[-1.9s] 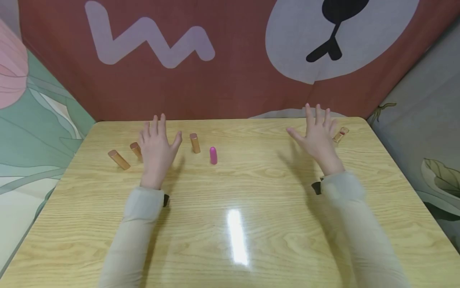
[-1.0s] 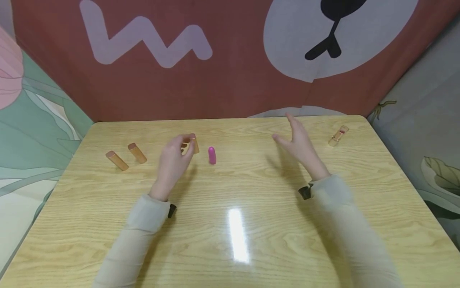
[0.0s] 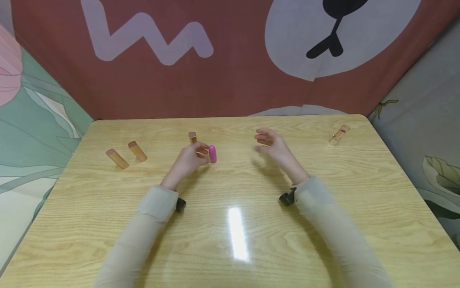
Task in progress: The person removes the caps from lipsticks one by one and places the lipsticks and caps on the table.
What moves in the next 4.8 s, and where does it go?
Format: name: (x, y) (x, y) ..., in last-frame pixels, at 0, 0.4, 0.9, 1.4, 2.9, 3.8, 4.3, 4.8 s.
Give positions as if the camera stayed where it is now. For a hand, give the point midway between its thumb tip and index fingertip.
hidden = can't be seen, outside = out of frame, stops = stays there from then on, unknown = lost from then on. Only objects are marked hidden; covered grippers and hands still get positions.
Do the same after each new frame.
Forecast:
pink lipstick base: (213, 159) (214, 160) (216, 160) (222, 156) (236, 150) stops
pink lipstick cap: (212, 150) (212, 151) (215, 149) (227, 145) (243, 141) stops
left hand: (211, 154) (216, 157) (218, 155) (228, 153) (240, 150) stops
right hand: (258, 139) (254, 140) (250, 142) (244, 143) stops

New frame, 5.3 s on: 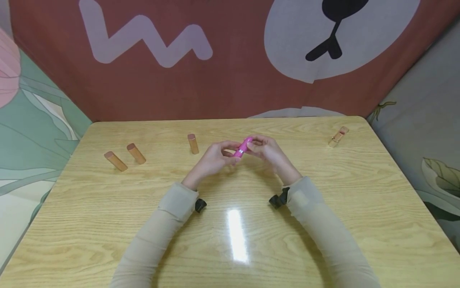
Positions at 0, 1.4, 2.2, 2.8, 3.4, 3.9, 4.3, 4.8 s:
pink lipstick cap: (246, 144) (270, 131) (283, 131) (285, 136) (286, 142) stops
left hand: (244, 152) (238, 151) (236, 148) (236, 150) (236, 154) stops
right hand: (248, 142) (273, 128) (284, 129) (287, 135) (288, 141) (288, 143) stops

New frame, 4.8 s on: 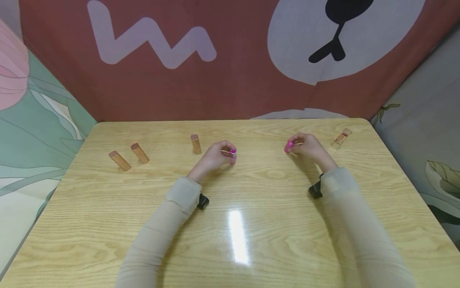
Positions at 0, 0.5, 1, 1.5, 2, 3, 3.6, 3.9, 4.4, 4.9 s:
rose-gold lipstick base: (198, 150) (198, 150) (198, 150) (198, 150) (198, 150) (198, 150) (199, 150) (204, 148) (219, 143) (236, 148)
rose-gold lipstick cap: (195, 141) (195, 141) (195, 141) (195, 141) (195, 141) (195, 140) (195, 140) (199, 138) (209, 132) (224, 137)
left hand: (237, 156) (234, 154) (227, 146) (210, 132) (195, 130) (197, 138) (198, 138) (199, 134) (208, 129) (223, 133)
right hand: (290, 146) (290, 146) (290, 146) (290, 146) (290, 146) (290, 147) (291, 143) (298, 131) (284, 124) (254, 138)

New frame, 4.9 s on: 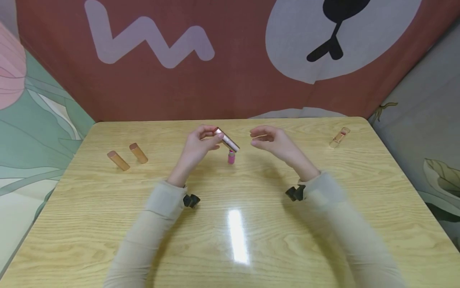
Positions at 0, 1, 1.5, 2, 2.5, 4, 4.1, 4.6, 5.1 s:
rose-gold lipstick base: (234, 147) (243, 153) (243, 155) (245, 156) (245, 156) (244, 153) stops
rose-gold lipstick cap: (223, 136) (234, 141) (235, 142) (235, 143) (235, 142) (236, 139) (235, 138) stops
left hand: (222, 132) (234, 137) (235, 138) (236, 139) (236, 139) (236, 135) stops
right hand: (253, 137) (241, 147) (241, 150) (241, 151) (242, 152) (241, 148) stops

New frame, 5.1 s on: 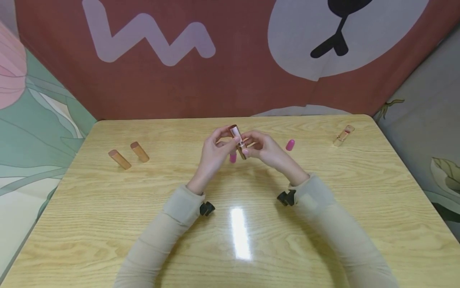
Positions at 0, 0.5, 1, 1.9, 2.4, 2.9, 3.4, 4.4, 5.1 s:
rose-gold lipstick base: (242, 152) (243, 153) (246, 148) (251, 145) (254, 143) (257, 143) (260, 144) (266, 145) (267, 148)
rose-gold lipstick cap: (236, 134) (233, 133) (223, 129) (218, 136) (216, 137) (213, 139) (210, 142) (207, 147) (208, 151)
left hand: (239, 133) (236, 132) (225, 128) (222, 135) (219, 135) (217, 138) (214, 142) (211, 146) (212, 150)
right hand: (243, 145) (243, 148) (248, 147) (252, 144) (255, 140) (257, 141) (262, 143) (267, 140) (268, 142)

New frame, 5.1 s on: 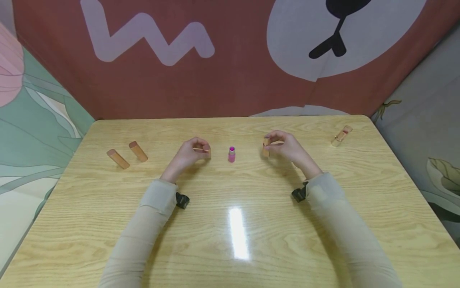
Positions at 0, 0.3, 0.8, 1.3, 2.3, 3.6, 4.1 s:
right hand: (267, 142) (267, 145) (267, 148) (268, 147) (268, 147) (297, 134) (318, 126)

